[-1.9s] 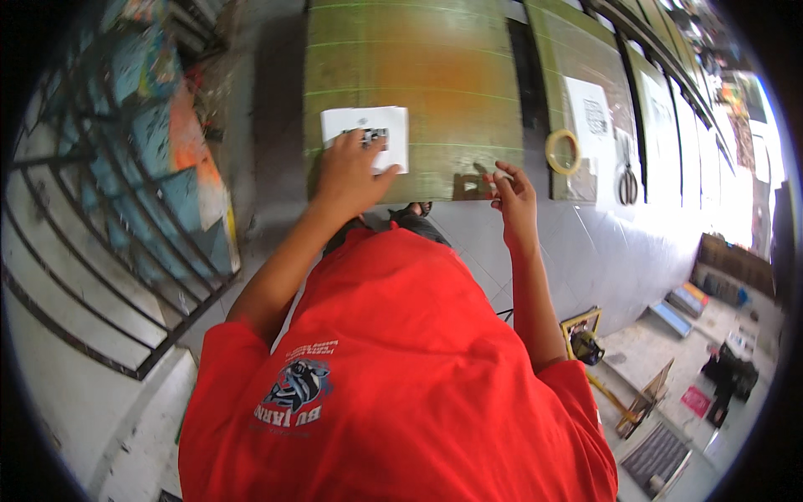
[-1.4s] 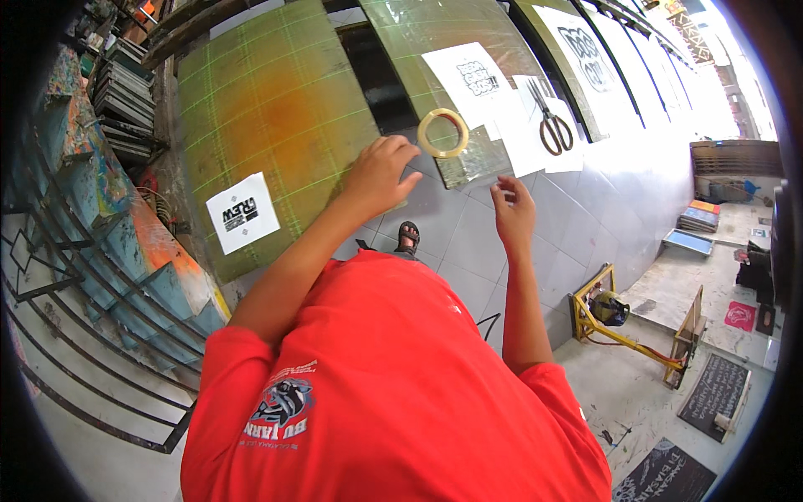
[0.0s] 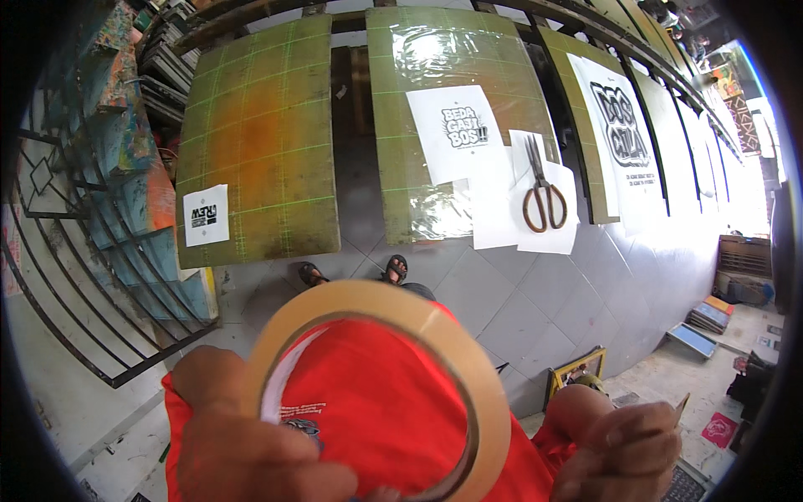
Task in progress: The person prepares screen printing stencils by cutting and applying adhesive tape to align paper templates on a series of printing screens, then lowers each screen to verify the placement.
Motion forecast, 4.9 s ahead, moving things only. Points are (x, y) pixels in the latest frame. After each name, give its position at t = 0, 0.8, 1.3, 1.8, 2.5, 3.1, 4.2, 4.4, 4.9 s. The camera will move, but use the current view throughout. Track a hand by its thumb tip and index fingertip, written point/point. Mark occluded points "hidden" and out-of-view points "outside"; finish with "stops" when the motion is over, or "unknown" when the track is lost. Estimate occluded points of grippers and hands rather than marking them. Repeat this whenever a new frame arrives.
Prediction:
roll of clear yellowish tape: (374, 399) (420, 172) (422, 197) (415, 198) stops
small piece of clear tape: hidden hidden (455, 215) (261, 242) (185, 224) (197, 218) (209, 213) stops
left hand: (422, 501)/(386, 495) (456, 212)/(454, 204) (416, 190)/(428, 191) (255, 240)/(259, 248) (180, 225)/(185, 227) (193, 216)/(197, 220) (205, 213)/(210, 217) stops
right hand: (531, 460)/(547, 476) (567, 397)/(589, 399) (464, 235)/(460, 224) (282, 253)/(260, 231) (206, 239)/(211, 229) (207, 236)/(213, 232) stops

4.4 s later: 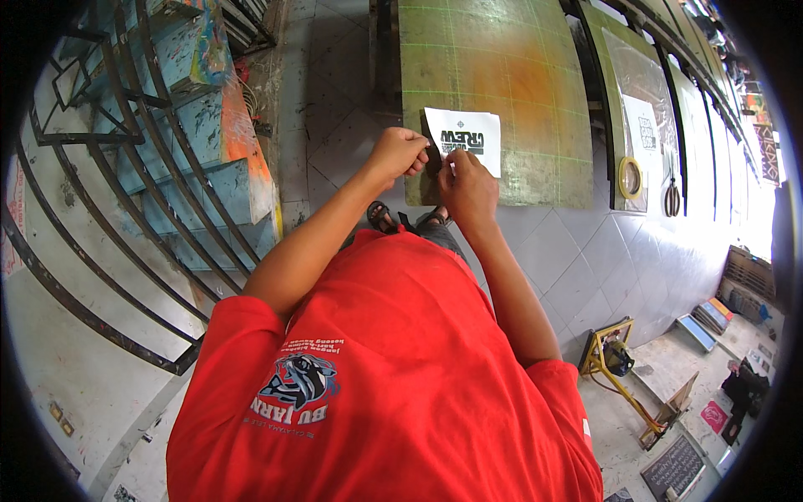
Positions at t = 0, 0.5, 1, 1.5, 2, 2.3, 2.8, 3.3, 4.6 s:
metal-framed green printing screen: hidden hidden hidden hidden hidden hidden (373, 23) (373, 23) (334, 9)
left hand: (427, 140)/(428, 150) (429, 141)/(428, 149) (428, 141)/(428, 151) (429, 140)/(429, 152) (371, 125)/(377, 136) (383, 151)/(386, 157) (349, 168)/(353, 176) (294, 252)/(293, 259) (242, 213)/(229, 203)
right hand: (446, 166)/(454, 166) (443, 168)/(449, 163) (438, 170)/(441, 150) (433, 175)/(433, 148) (441, 189)/(436, 161) (437, 192)/(436, 164) (426, 203)/(441, 169) (363, 124)/(366, 110) (322, 6)/(335, 7)

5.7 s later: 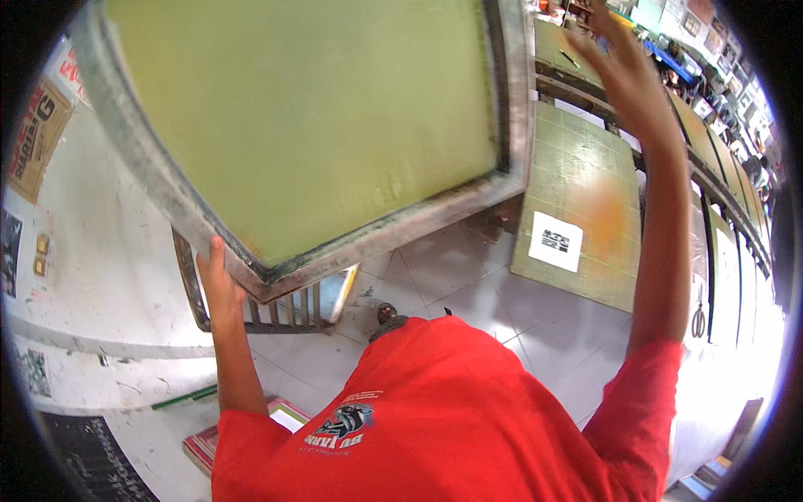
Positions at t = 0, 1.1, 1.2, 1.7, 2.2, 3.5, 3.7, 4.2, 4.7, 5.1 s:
metal-framed green printing screen: (314, 100) (579, 226) (580, 222) (576, 223) stops
left hand: (217, 235)/(220, 222) (509, 257)/(501, 244) (512, 255)/(505, 243) (511, 248)/(502, 241) (512, 247)/(504, 240) (508, 240)/(503, 242) stops
right hand: (570, 40)/outside (646, 314)/(643, 321) (644, 311)/(642, 318) (640, 309)/(635, 316) stops

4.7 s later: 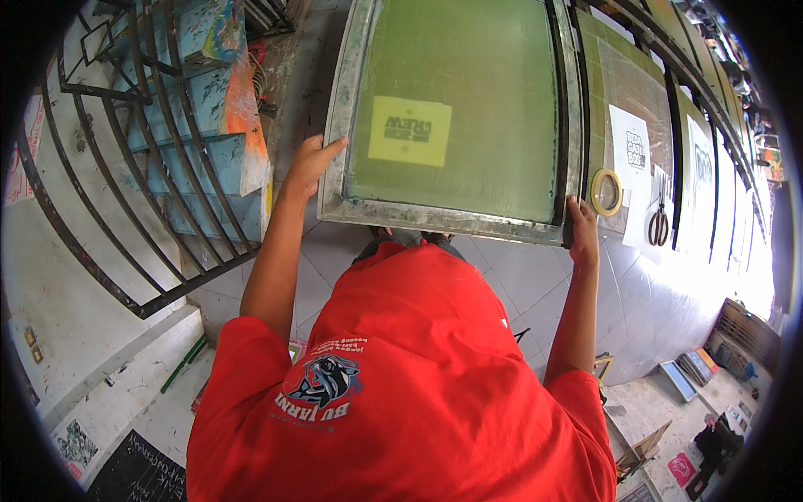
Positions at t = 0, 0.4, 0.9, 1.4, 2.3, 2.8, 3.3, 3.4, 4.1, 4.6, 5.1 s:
left hand: (345, 139)/(350, 137) (344, 138)/(347, 138) (344, 140)/(348, 140) (345, 138)/(346, 141) (339, 156)/(344, 141) (340, 155)/(345, 140) (338, 155)/(344, 143) (340, 153)/(344, 141) (341, 155)/(343, 142) (338, 153)/(344, 141) (346, 137)/(337, 132)
right hand: (571, 196)/(562, 200) (570, 195)/(562, 202) (568, 197)/(563, 203) (566, 199)/(560, 204) (570, 195)/(559, 199) (573, 196)/(563, 200) (572, 193)/(561, 197) (572, 195)/(561, 199) (572, 196)/(562, 199) (534, 187)/(560, 165) (573, 179)/(564, 178)

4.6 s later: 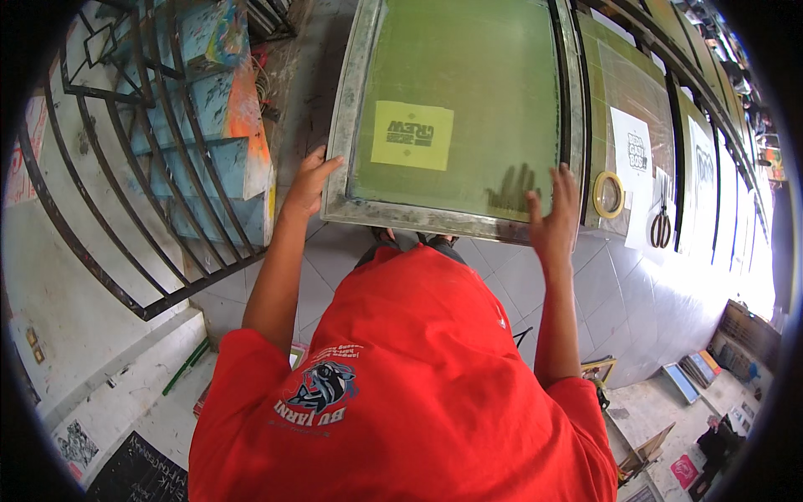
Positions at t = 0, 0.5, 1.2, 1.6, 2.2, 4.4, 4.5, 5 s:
left hand: (341, 157)/(347, 145) (349, 141)/(340, 136) (341, 128)/(341, 133) stops
right hand: (537, 191)/(563, 170) (576, 183)/(567, 182) (572, 176)/(563, 186) (571, 176)/(564, 187) stops

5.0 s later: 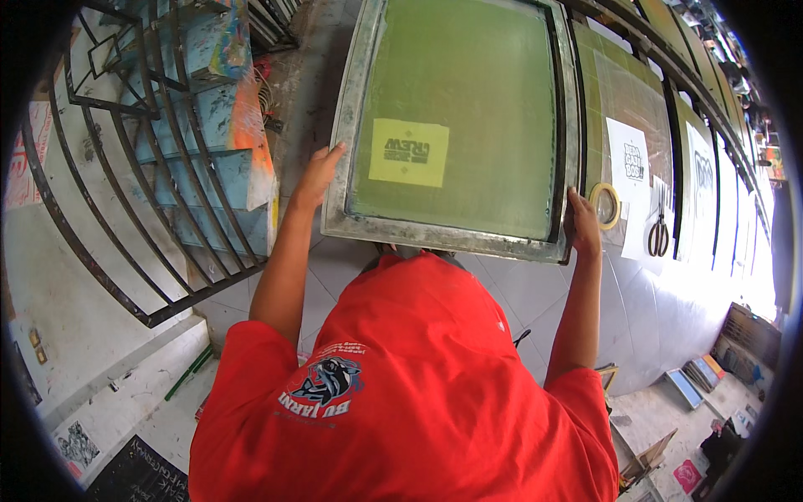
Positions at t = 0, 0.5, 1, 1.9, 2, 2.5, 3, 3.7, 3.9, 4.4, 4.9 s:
right hand: (572, 187)/(565, 199) (572, 188)/(565, 198) (573, 189)/(565, 198) (524, 188)/(540, 165) (472, 193)/(484, 163) (440, 195)/(453, 162) (380, 182)/(388, 150) (354, 191)/(371, 156) (351, 184)/(369, 150) (430, 182)/(452, 160) (445, 244)/(454, 216)

